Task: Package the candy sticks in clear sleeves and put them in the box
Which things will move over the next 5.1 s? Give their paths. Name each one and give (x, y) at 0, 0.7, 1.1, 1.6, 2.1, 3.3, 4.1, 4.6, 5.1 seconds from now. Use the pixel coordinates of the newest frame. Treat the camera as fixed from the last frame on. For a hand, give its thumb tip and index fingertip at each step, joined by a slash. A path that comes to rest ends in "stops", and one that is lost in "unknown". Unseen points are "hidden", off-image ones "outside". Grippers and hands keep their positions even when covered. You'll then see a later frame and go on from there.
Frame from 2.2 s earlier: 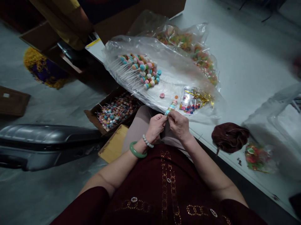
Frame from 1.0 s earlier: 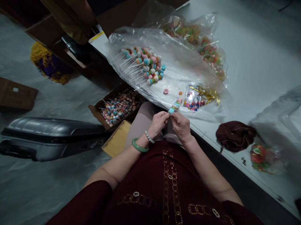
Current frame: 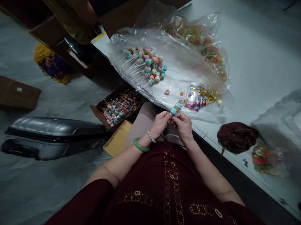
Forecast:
pastel candy stick in clear sleeve: (177, 108) (181, 129) (173, 95) (160, 119) hidden hidden hidden hidden hidden
blue, white and green candy stick: hidden hidden hidden hidden hidden (177, 105) (170, 112) (169, 113) (167, 113)
left hand: (173, 113)/(169, 119) (171, 125)/(165, 127) (168, 109)/(166, 111) (164, 124)/(164, 122) (134, 95)/(135, 94) (166, 94)/(168, 95) (164, 103)/(164, 101) (164, 105)/(164, 103) (161, 103)/(160, 102)
right hand: (173, 117)/(173, 119) (169, 129)/(168, 129) (167, 107)/(166, 114) (162, 117)/(162, 122) (153, 110)/(151, 110) (182, 117)/(179, 117) (177, 122)/(174, 120) (176, 122)/(173, 121) (174, 122)/(172, 123)

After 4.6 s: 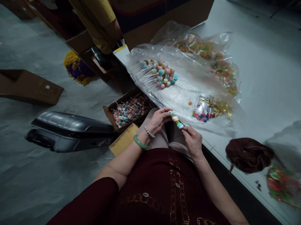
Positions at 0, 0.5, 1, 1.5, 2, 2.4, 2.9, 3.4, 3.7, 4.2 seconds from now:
blue, white and green candy stick: (177, 121) (174, 121) (174, 121) (172, 123) (174, 123) (173, 121) (177, 122) (200, 123) (293, 143) (268, 139)
round pink candy piece: hidden hidden hidden hidden hidden hidden hidden hidden outside (274, 132)
left hand: (173, 112)/(172, 111) (169, 111)/(169, 109) (171, 112)/(171, 112) (168, 111)/(168, 117) (171, 115)/(171, 120) (170, 113)/(170, 118) (177, 113)/(175, 116) (201, 111)/(198, 117) (239, 153)/(237, 146) (223, 141)/(229, 143)
right hand: (183, 131)/(180, 130) (181, 131)/(178, 131) (180, 131)/(178, 132) (179, 132)/(177, 132) (180, 132)/(177, 133) (179, 129)/(177, 131) (180, 131)/(178, 132) (202, 132)/(200, 133) (272, 151)/(270, 153) (260, 147)/(258, 148)

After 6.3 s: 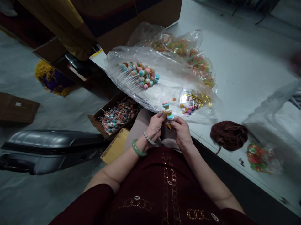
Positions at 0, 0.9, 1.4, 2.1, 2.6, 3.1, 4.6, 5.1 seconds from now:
blue, white and green candy stick: (168, 112) (171, 115) (168, 117) (168, 117) (169, 118) (166, 118) (161, 108) (160, 106)
round pink candy piece: (166, 103) (166, 106) (162, 110) (163, 109) (164, 111) hidden hidden hidden
clear printed candy sleeve: (167, 122) (157, 108) (151, 105) (152, 108) (153, 109) (151, 108) (162, 109) (161, 108)
left hand: (171, 112)/(170, 114) (151, 104)/(153, 104) (148, 101)/(149, 103) (149, 104)/(152, 107) (151, 105)/(153, 107) (151, 105)/(152, 107) (167, 112)/(166, 114) (169, 114)/(170, 116)
right hand: (170, 121)/(171, 122) (178, 126)/(174, 123) (178, 128)/(174, 126) (175, 127)/(175, 127) (176, 127)/(175, 127) (176, 128)/(173, 128) (169, 123)/(169, 127) (171, 124)/(165, 121)

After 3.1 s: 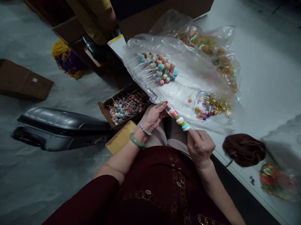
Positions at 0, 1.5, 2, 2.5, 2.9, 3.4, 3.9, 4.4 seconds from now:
blue, white and green candy stick: (180, 121) (176, 108) (176, 107) (175, 110) (185, 106) (180, 106) (179, 107) (180, 109)
clear printed candy sleeve: (166, 107) (177, 110) (177, 109) (175, 111) (184, 109) (179, 108) (178, 108) (179, 111)
left hand: (167, 103)/(168, 106) (183, 115)/(181, 116) (186, 117)/(185, 119) (185, 116)/(187, 118) (190, 121)/(187, 124) (178, 113)/(173, 120) (177, 113)/(173, 119) (177, 115)/(174, 121)
right hand: (190, 133)/(186, 132) (182, 126)/(181, 129) (184, 127)/(178, 122) (181, 121)/(179, 124) (190, 122)/(191, 118) (207, 104)/(205, 104) (219, 99)/(217, 96) (222, 102)/(222, 99)

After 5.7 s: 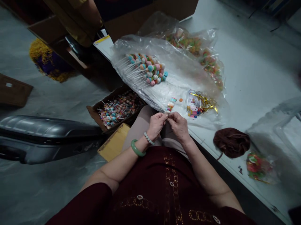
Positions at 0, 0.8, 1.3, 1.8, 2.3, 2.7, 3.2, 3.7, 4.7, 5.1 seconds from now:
blue, white and green candy stick: (170, 106) (178, 113) (178, 109) (175, 142) (188, 98) (159, 134) (127, 113) hidden hidden hidden
blue, orange and pink candy stick: hidden hidden hidden hidden hidden hidden hidden hidden (178, 97) (190, 104)
clear printed candy sleeve: (170, 108) (178, 114) (178, 111) (174, 141) (187, 99) (159, 134) (129, 112) hidden hidden hidden
gold twist tie: (168, 116) (171, 119) (171, 118) (166, 134) hidden hidden hidden hidden hidden hidden
left hand: (171, 113)/(166, 121) (175, 121)/(171, 125) (175, 118)/(172, 123) (168, 131)/(164, 127) (167, 106)/(168, 111) (160, 140)/(161, 138) (128, 115)/(127, 115) (143, 87)/(144, 90) (170, 75)/(172, 77) (180, 77)/(179, 77)
right hand: (169, 119)/(169, 120) (172, 122)/(169, 118) (173, 122)/(176, 118) (166, 138)/(166, 139) (171, 106)/(169, 115) (164, 134)/(166, 136) (160, 123)/(157, 125) (158, 114)/(156, 117) (179, 106)/(181, 110) (192, 117)/(193, 123)

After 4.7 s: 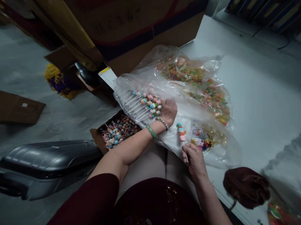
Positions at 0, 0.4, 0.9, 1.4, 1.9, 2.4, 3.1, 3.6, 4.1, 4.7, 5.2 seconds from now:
blue, orange and pink candy stick: (182, 133) (194, 144) (183, 155) (174, 155) (176, 155) (176, 155) (179, 155) (281, 186) (253, 171) stops
dark brown cloth: (246, 187) (246, 187) (246, 187) (246, 187) (246, 187) (246, 187) (246, 187) (245, 184) (244, 184) (239, 181) (239, 181)
left hand: (172, 107)/(174, 107) (183, 110)/(182, 109) (181, 140)/(182, 139) (170, 142)/(170, 141) (173, 146)/(174, 143) (174, 144)/(174, 145) (177, 142)/(181, 145) (250, 201)/(248, 195) (236, 194)/(241, 189) (209, 162)/(210, 158) (193, 129)/(189, 131)
right hand: (183, 146)/(185, 150) (198, 162)/(199, 167) (190, 174)/(190, 178) (182, 173)/(183, 179) (180, 167)/(177, 168) (182, 166)/(181, 170) (182, 166)/(181, 168) (279, 200)/(273, 199) (253, 182)/(248, 181) stops

